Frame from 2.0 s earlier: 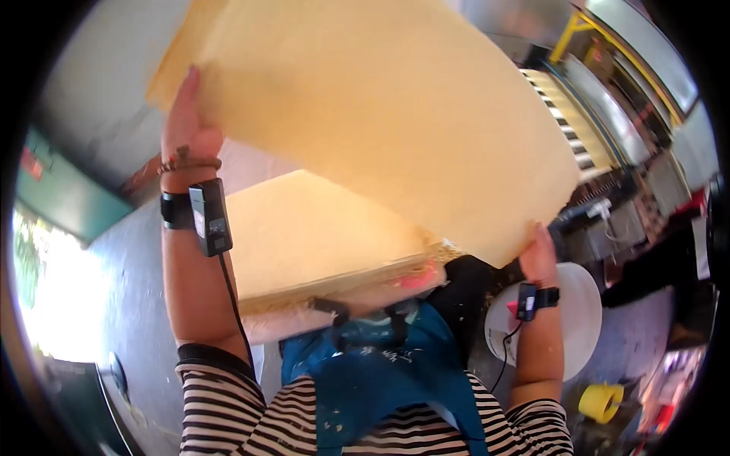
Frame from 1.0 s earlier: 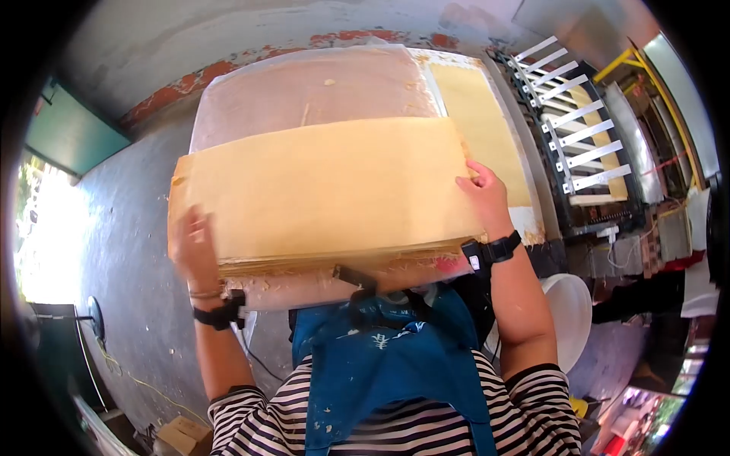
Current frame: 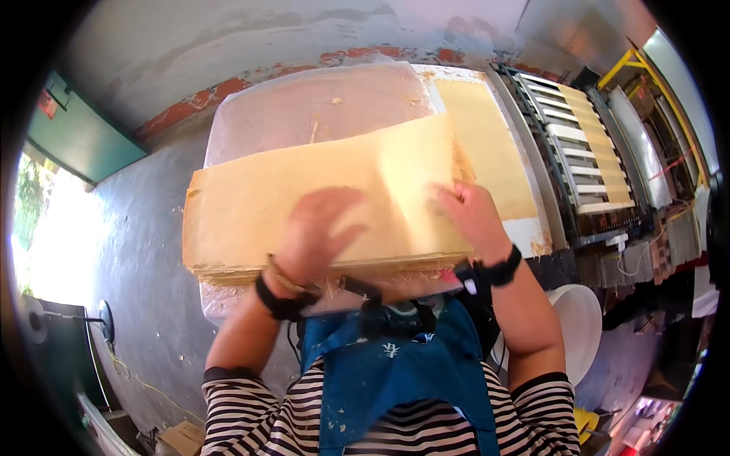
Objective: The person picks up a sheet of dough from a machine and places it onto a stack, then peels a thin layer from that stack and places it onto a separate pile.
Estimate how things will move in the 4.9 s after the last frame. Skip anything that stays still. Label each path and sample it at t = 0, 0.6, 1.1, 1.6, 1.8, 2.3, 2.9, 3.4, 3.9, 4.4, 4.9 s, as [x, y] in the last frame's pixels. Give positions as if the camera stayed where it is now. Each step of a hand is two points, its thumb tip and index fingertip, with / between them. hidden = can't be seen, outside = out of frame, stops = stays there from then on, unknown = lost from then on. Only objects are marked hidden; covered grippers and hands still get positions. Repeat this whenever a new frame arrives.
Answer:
thin yellow dough sheet: [325, 199] [376, 195] [387, 98] [287, 161] [310, 206] [302, 225] [329, 202] [343, 206] [368, 197] stops
thin yellow dough sheet: [488, 146] [488, 146] [488, 146] [488, 146] [488, 146] [488, 146] [488, 146] [488, 146] [488, 146] [488, 146] [526, 122]
left hand: [361, 227]/[361, 195] [307, 191]/[305, 182] unknown
right hand: [438, 199]/[437, 197] [454, 251]/[443, 228] [364, 264]/[352, 235] [458, 152]/[446, 150] [449, 158]/[439, 178] [404, 282]/[401, 281] [466, 206]/[468, 211] [496, 218]/[496, 216] [535, 234]/[522, 233] [536, 214]/[519, 225] [523, 199]/[516, 204]

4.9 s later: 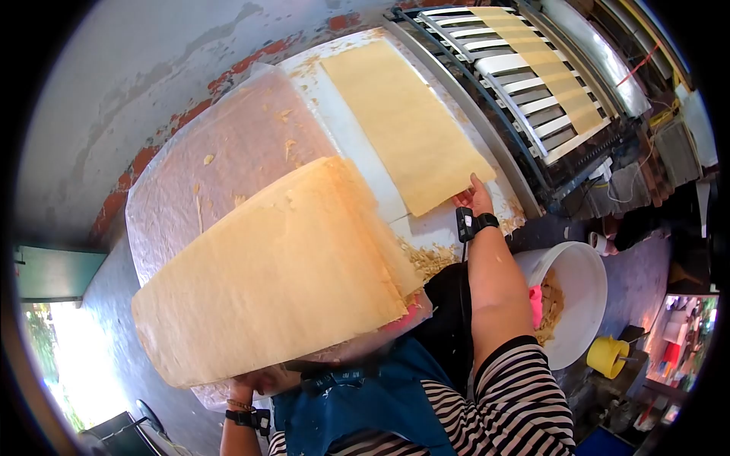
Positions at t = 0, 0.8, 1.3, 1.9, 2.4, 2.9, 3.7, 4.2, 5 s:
thin yellow dough sheet: [405, 125] [522, 320] [480, 141] [234, 297] [234, 300] [247, 303] [239, 295] [276, 278] [174, 231]
left hand: [263, 370]/[267, 379] [417, 369]/[447, 329] [167, 299]/outside [146, 366]/[148, 361] [157, 381]/[149, 380] [339, 354]/[330, 340] [214, 377]/[160, 345] [144, 389]/[137, 374] unknown
right hand: [470, 174]/[463, 182] [555, 310]/[540, 288] [537, 299]/[528, 279] [351, 258]/[352, 248] [366, 271]/[370, 261] [403, 304]/[386, 300] [285, 389]/[272, 374] [346, 443]/[303, 379] [269, 361]/[268, 347]

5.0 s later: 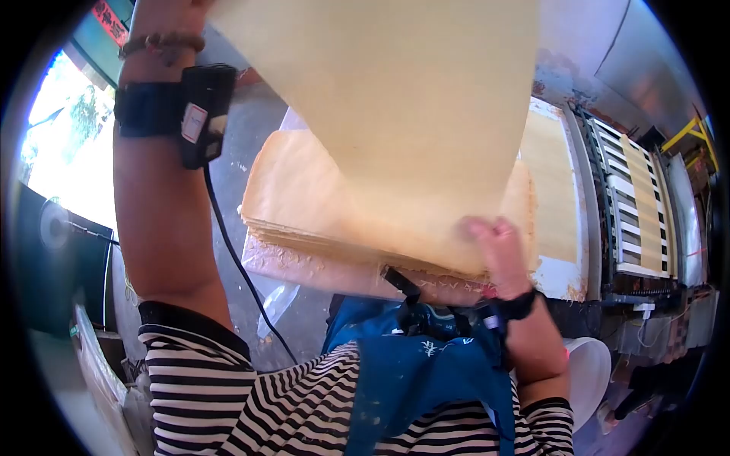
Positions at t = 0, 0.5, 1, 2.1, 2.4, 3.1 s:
thin yellow dough sheet: [405, 114] [388, 182] [386, 194] stops
left hand: outside [261, 180]/[265, 182] [283, 205]/[292, 219] [334, 215]/[328, 195] [307, 220]/[299, 205] [285, 243]/[288, 246]
right hand: [470, 225]/[466, 220] [495, 152]/[497, 135] [382, 252]/[373, 215] [385, 232]/[373, 206] [396, 237]/[383, 209] [487, 247]/[489, 243]

